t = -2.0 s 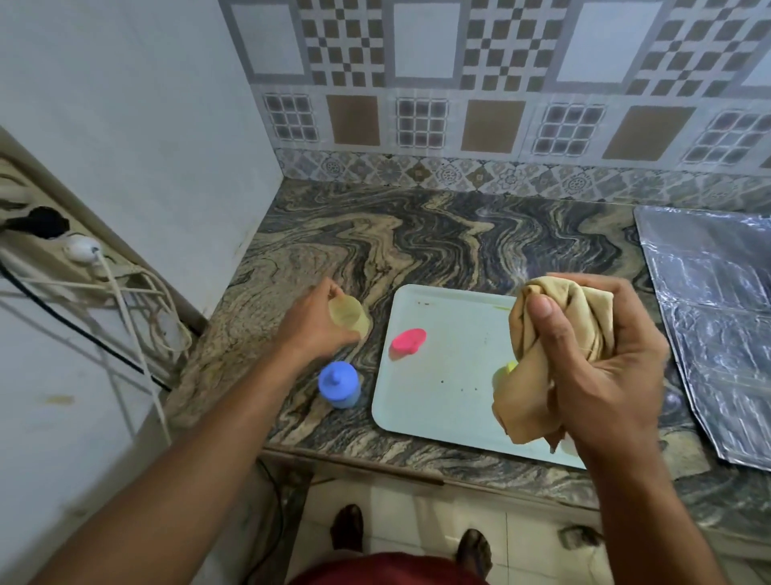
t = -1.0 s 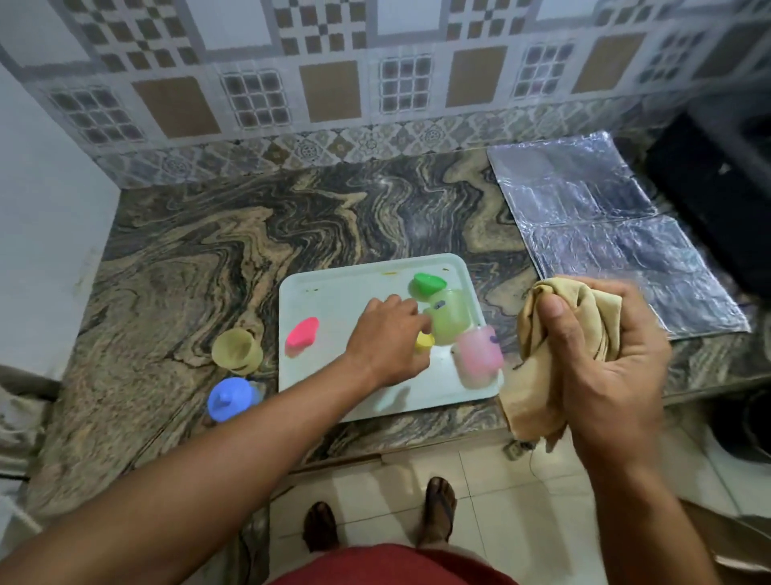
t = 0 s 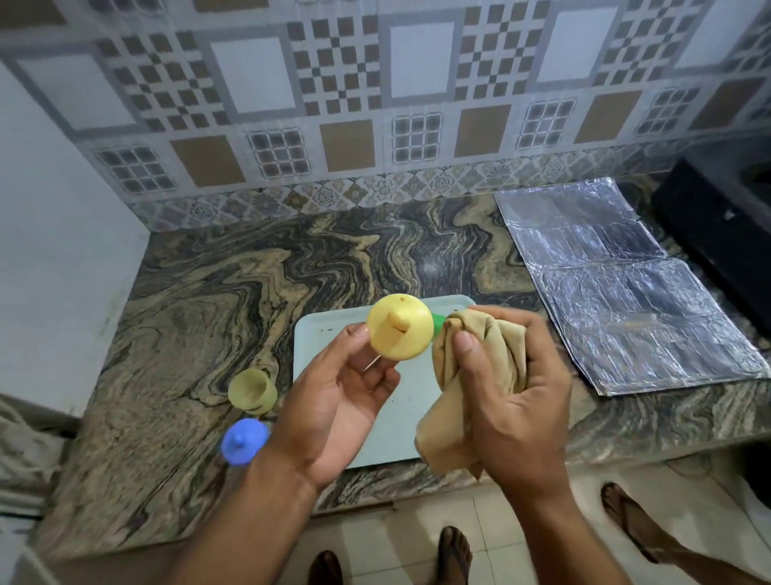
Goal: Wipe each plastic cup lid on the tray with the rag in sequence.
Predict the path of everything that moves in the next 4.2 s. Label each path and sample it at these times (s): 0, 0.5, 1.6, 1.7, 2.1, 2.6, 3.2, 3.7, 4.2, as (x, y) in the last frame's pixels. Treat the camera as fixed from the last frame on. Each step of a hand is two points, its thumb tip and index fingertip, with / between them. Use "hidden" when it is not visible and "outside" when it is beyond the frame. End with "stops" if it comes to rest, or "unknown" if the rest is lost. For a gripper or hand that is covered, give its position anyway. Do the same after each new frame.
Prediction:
beige cloth rag: (470, 380) (444, 357) (430, 360) (432, 355) (465, 334) (431, 352) (449, 304) (443, 340) (451, 302)
left hand: (370, 332)/(379, 323) (374, 365)/(380, 376) (390, 364)/(384, 320) (385, 374)/(389, 324) (373, 361)/(382, 327) (356, 315)/(378, 294) (381, 326)/(387, 326) (366, 337)/(388, 303) (375, 338)/(390, 319)
right hand: (464, 335)/(477, 319) (408, 320)/(422, 308) (407, 313)/(421, 300) (409, 303)/(423, 291) (444, 261)/(452, 263) (412, 303)/(431, 288) (423, 257)/(438, 253) (430, 295)/(447, 284) (419, 243)/(433, 246)

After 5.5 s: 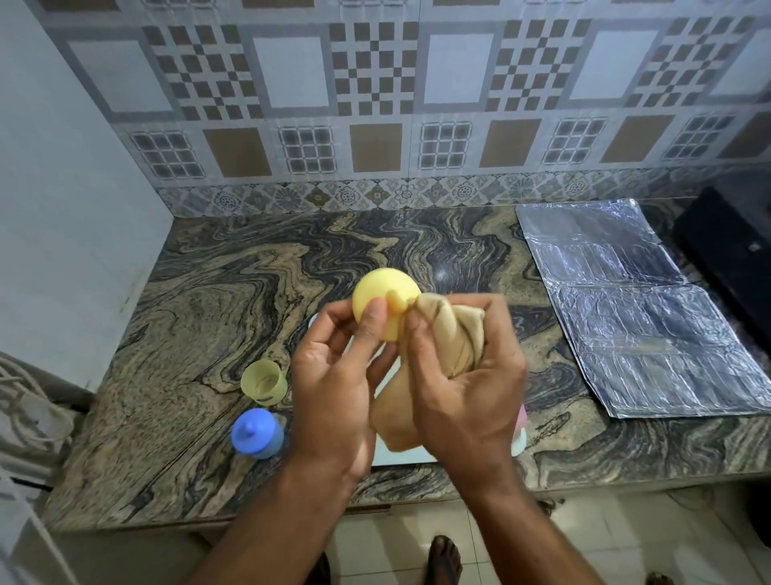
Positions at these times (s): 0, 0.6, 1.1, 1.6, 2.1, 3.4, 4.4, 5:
beige cloth rag: (438, 356) (466, 326) (506, 281) (462, 342) (432, 362) (436, 375) (662, 478) (581, 419)
yellow cup lid: (387, 302) (389, 296) (401, 313) (401, 322) (380, 332) (264, 375) (253, 378) (253, 378)
translucent pink cup: (522, 419) (522, 419) (522, 419) (522, 419) hidden hidden (523, 409) (498, 344)
left hand: (381, 305)/(384, 300) (369, 299)/(373, 286) (392, 317)/(397, 303) (392, 308)/(387, 291) (369, 342)/(361, 324) (264, 377)/(253, 371) (523, 429)/(509, 379) (497, 383)/(470, 298)
right hand: (417, 313)/(440, 314) (450, 267)/(476, 267) (480, 245)/(510, 242) (425, 300)/(440, 286) (408, 313)/(423, 309) (417, 332)/(431, 329) (649, 424)/(667, 424) (546, 374)/(579, 357)

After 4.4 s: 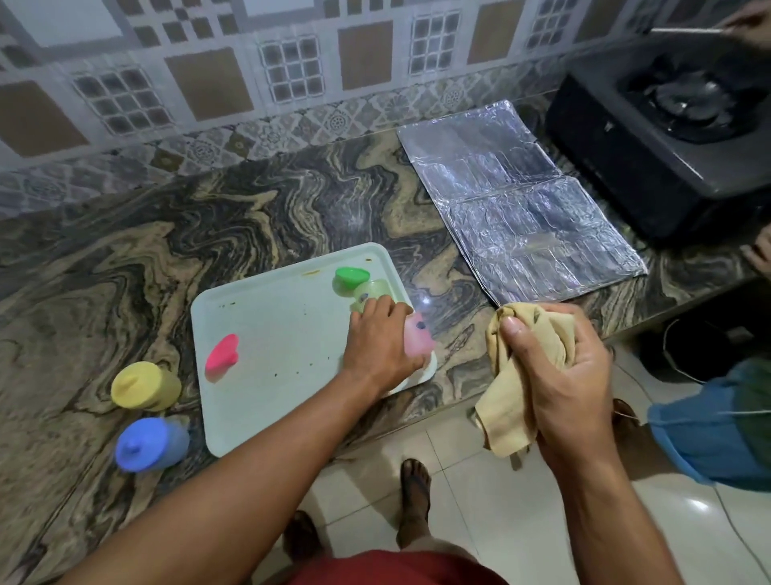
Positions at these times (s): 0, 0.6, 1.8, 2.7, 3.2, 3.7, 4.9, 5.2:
beige cloth rag: (523, 368) (405, 342) (255, 307) (204, 323) (200, 321) (193, 314) (280, 249) (246, 310)
translucent pink cup: (417, 337) (285, 288) (120, 259) (21, 270) outside outside outside outside
left hand: (428, 353)/(408, 310) (337, 326)/(288, 239) (242, 312)/(148, 223) (209, 310)/(81, 224) (164, 323)/outside (190, 323)/(59, 245) (193, 345)/(29, 271) (188, 314)/(59, 220)
right hand: (505, 321)/(524, 316) (365, 305)/(394, 277) (203, 276)/(225, 232) (146, 296)/(159, 243) (162, 271)/(185, 220) (131, 277)/(158, 226) (236, 166)/(264, 165) (215, 256)/(230, 231)

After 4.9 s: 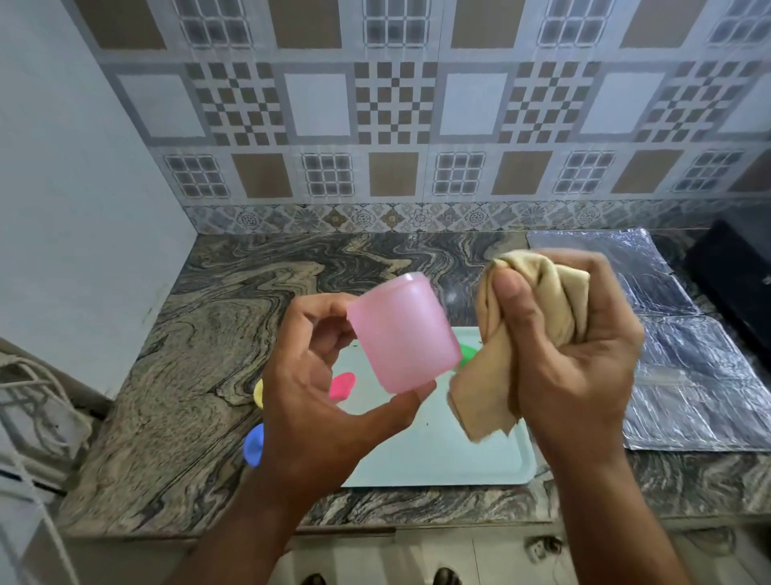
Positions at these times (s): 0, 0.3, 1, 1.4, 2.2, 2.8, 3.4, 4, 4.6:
beige cloth rag: (516, 338) (484, 376) (498, 339) (477, 373) (454, 359) (468, 372) (459, 368) (458, 381) (483, 385)
translucent pink cup: (405, 333) (404, 314) (408, 321) (407, 305) (394, 313) (365, 314) (365, 336) (289, 324) (301, 346)
left hand: (426, 387)/(362, 309) (423, 362)/(368, 277) (423, 369)/(366, 290) (420, 348)/(373, 264) (417, 337)/(381, 285) (349, 312)/(388, 290) (344, 354)/(385, 289) (308, 345)/(283, 311) (326, 361)/(310, 332)
right hand: (506, 275)/(521, 277) (473, 331)/(488, 317) (483, 278)/(491, 289) (456, 326)/(476, 317) (435, 316)/(451, 307) (462, 318)/(471, 320) (444, 311)/(452, 316) (449, 323)/(454, 325) (476, 333)/(483, 331)

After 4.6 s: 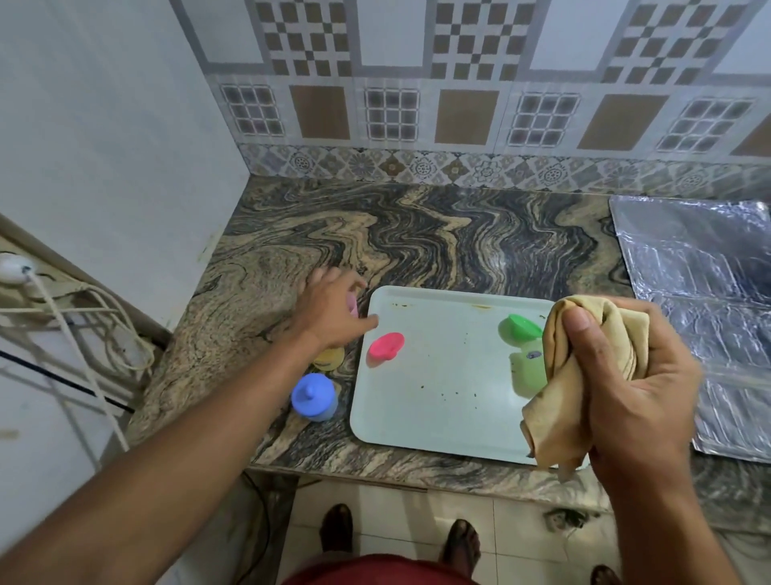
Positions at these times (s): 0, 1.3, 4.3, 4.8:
beige cloth rag: (578, 376) (574, 369) hidden (553, 366)
pink cup lid: (385, 346) (515, 346) (538, 349) (502, 338)
left hand: (377, 319)/(362, 288) (479, 345)/(486, 344) (519, 340)/(537, 325) (512, 297)/(513, 308)
right hand: (578, 315)/(584, 313) (556, 308)/(575, 317) unknown

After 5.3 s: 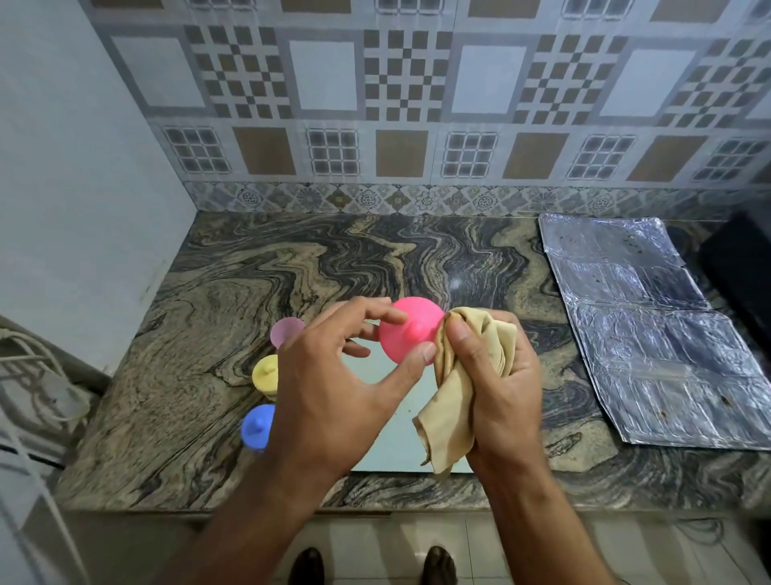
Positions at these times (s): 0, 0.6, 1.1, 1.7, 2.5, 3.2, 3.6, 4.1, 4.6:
beige cloth rag: (463, 380) (438, 386) (428, 387) (468, 396) (566, 484) (544, 418) (543, 386) (556, 399) (539, 365)
pink cup lid: (412, 329) (285, 301) (288, 331) stops
translucent green cup: hidden hidden hidden hidden (490, 375) (493, 352) (478, 373) (483, 324) (470, 347)
left hand: (431, 349)/(406, 321) (279, 306)/(273, 300) (287, 334)/(281, 328) (293, 330)/(281, 323) (495, 395)/(490, 348) (504, 388)/(498, 308) (496, 401)/(491, 326) (488, 375)/(452, 284) (485, 388)/(467, 303)
right hand: (450, 323)/(464, 325) (420, 338)/(439, 336) (411, 350)/(429, 344) (457, 356)/(470, 350) (697, 298)/(692, 289) (583, 382)/(598, 354) (516, 338)/(543, 334) (550, 353)/(563, 349) (520, 308)/(539, 308)

